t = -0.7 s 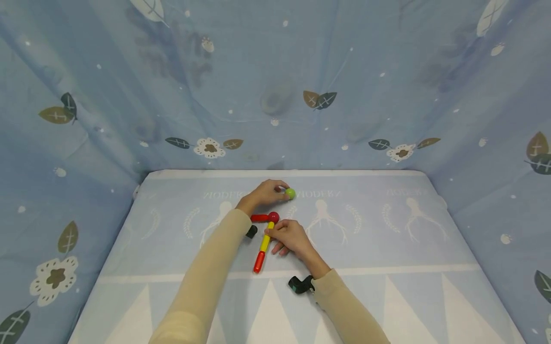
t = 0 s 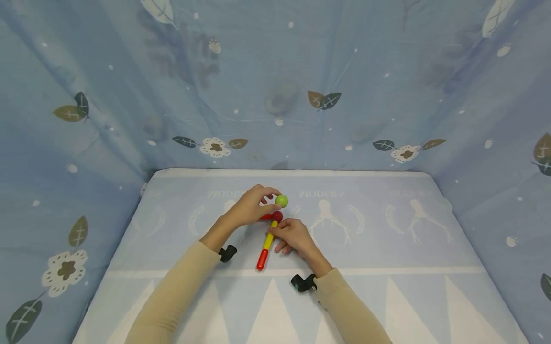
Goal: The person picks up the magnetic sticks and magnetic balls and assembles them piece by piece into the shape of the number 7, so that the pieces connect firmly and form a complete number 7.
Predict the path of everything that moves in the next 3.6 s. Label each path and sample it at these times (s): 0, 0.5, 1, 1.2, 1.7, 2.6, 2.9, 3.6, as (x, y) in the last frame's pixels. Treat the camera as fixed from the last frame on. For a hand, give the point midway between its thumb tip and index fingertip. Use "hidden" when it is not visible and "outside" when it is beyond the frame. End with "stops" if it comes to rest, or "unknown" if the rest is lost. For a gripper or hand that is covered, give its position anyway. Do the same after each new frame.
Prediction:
green magnetic ball: (282, 201) (264, 229) (253, 257) (251, 265) (251, 279) (255, 276) stops
left hand: (279, 202) (262, 231) (250, 258) (249, 267) (249, 281) (253, 280) stops

